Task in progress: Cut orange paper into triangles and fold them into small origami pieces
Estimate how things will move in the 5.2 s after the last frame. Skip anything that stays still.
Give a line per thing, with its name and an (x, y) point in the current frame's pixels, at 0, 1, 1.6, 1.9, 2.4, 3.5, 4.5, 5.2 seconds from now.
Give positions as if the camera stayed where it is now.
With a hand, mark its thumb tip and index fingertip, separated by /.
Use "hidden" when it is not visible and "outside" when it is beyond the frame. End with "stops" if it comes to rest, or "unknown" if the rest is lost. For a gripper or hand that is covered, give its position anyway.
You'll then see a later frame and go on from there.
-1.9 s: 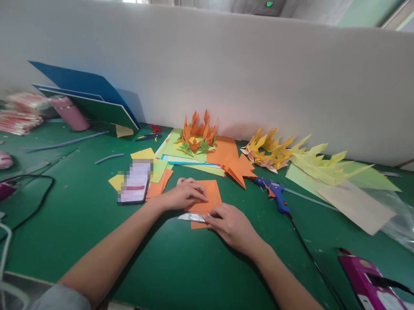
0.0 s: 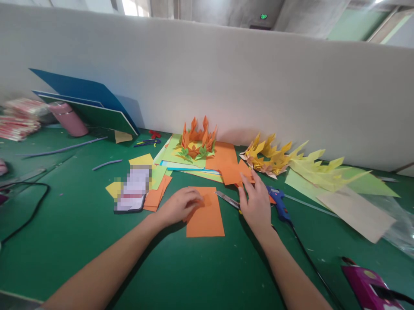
plain orange paper sheet: (235, 173) (224, 165) stops
orange origami paper: (204, 212) (204, 212) (220, 234) (217, 212) (216, 219) stops
left hand: (197, 201)/(203, 205) (189, 195)/(194, 186) (188, 179)/(195, 191) (193, 182)/(194, 181) (197, 201)/(201, 191) (203, 224)/(204, 198) stops
right hand: (243, 186)/(239, 175) (238, 200)/(231, 196) (220, 230)/(211, 222) (221, 202)/(215, 204) (226, 202)/(218, 198) (210, 218)/(206, 223) (210, 221)/(204, 225) (209, 221)/(204, 226)

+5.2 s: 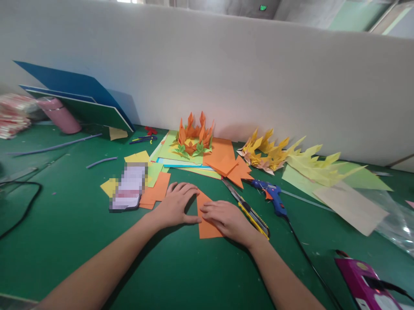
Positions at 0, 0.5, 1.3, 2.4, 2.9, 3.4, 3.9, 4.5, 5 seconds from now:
orange origami paper: (211, 217) (211, 217) (211, 217) (211, 217) (212, 217) (213, 223) (217, 208) (217, 199) (197, 230)
left hand: (200, 220)/(201, 197) (200, 220)/(200, 197) (201, 220)/(200, 198) (200, 215)/(203, 194) (200, 215)/(202, 194) (201, 205)/(208, 211) (196, 191)/(199, 194) (197, 193)/(205, 192) (190, 198)/(198, 207)
right hand: (205, 218)/(201, 222) (205, 218)/(201, 222) (206, 217)/(202, 222) (218, 214)/(214, 213) (227, 208)/(232, 224) (219, 211)/(218, 212) (234, 200)/(234, 205) (228, 204)/(227, 204) (212, 222)/(206, 226)

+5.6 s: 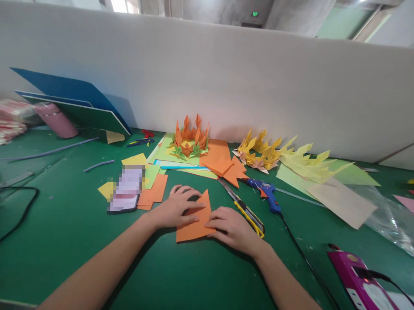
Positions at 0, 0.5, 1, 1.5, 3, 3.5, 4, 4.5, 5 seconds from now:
orange origami paper: (196, 220) (197, 211) stops
left hand: (199, 219)/(205, 209) (193, 206)/(196, 209) (194, 213)/(197, 209) (193, 211)/(199, 213) (193, 208)/(200, 215) (193, 209)/(199, 217) (189, 206)/(197, 216) (193, 209)/(199, 216) (193, 225)/(201, 210)
right hand: (206, 232)/(205, 229) (206, 211)/(206, 215) (205, 209)/(207, 214) (207, 207)/(205, 204) (218, 218)/(205, 220) (208, 221)/(198, 222) (196, 226)/(180, 225) (206, 224)/(193, 223) (238, 207)/(226, 204)

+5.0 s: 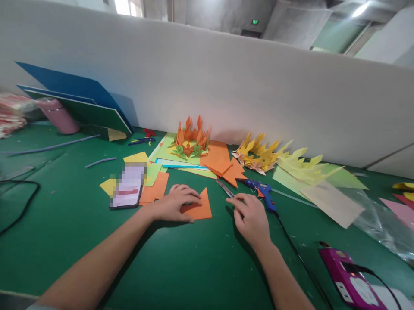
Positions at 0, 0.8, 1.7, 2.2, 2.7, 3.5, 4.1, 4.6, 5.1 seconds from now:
yellow and black utility knife: (238, 203) (227, 200) (228, 204) (228, 203) (231, 207) (229, 209) (228, 210) (224, 211) (221, 212)
orange origami paper: (199, 208) (197, 198) stops
left hand: (194, 222)/(202, 208) (192, 210)/(199, 204) (195, 201)/(201, 203) (194, 203)/(203, 202) (193, 203)/(200, 203) (193, 211)/(201, 203) (186, 201)/(200, 204) stops
right hand: (238, 205)/(226, 202) (234, 205)/(219, 198) (230, 206)/(213, 204) (230, 205)/(214, 204) (234, 209)/(215, 207) (227, 210)/(210, 209) (228, 212)/(211, 211) (223, 212)/(207, 210) (217, 214)/(203, 213)

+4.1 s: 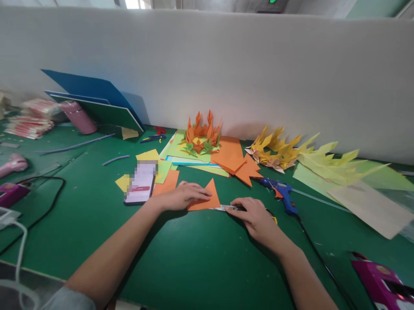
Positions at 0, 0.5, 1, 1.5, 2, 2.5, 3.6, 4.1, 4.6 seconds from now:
yellow and black utility knife: (241, 210) (237, 211) (233, 211) (229, 213) (226, 214) (216, 220) (252, 203) stops
small orange paper strip: hidden hidden hidden hidden hidden hidden (191, 196) (175, 177) (172, 174)
left hand: (196, 199)/(211, 202) (200, 198)/(210, 202) (198, 198)/(211, 202) (192, 198)/(211, 203) (198, 198)/(211, 202) (199, 198)/(212, 203) (196, 210)/(208, 189) (175, 176)/(180, 171) (183, 191)/(184, 181)
right hand: (241, 211)/(222, 210) (235, 212)/(218, 209) (228, 214)/(214, 211) (227, 215)/(213, 213) (223, 217)/(209, 213) (217, 222)/(200, 220) (204, 210)/(205, 181) (206, 211)/(207, 187) (209, 210)/(206, 201)

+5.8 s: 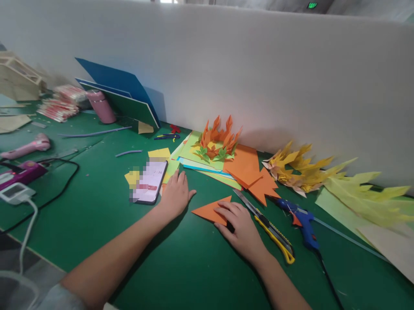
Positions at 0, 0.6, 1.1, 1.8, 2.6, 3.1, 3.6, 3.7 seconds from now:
orange origami paper: (215, 211) (216, 208) (218, 198) (208, 205) (212, 200) (215, 203) (215, 206) (216, 209)
left hand: (193, 190)/(185, 176) (215, 217)/(213, 192) (209, 196)/(215, 201) (211, 198)/(212, 196) (210, 212)/(214, 185) (213, 204)/(218, 202) (214, 210)/(216, 203) (216, 212)/(217, 194)
right hand: (216, 221)/(213, 212) (218, 216)/(213, 206) (224, 210)/(229, 190) (221, 217)/(209, 217) (222, 210)/(219, 215) (225, 208)/(223, 215) (226, 208)/(228, 203) (224, 208)/(225, 200)

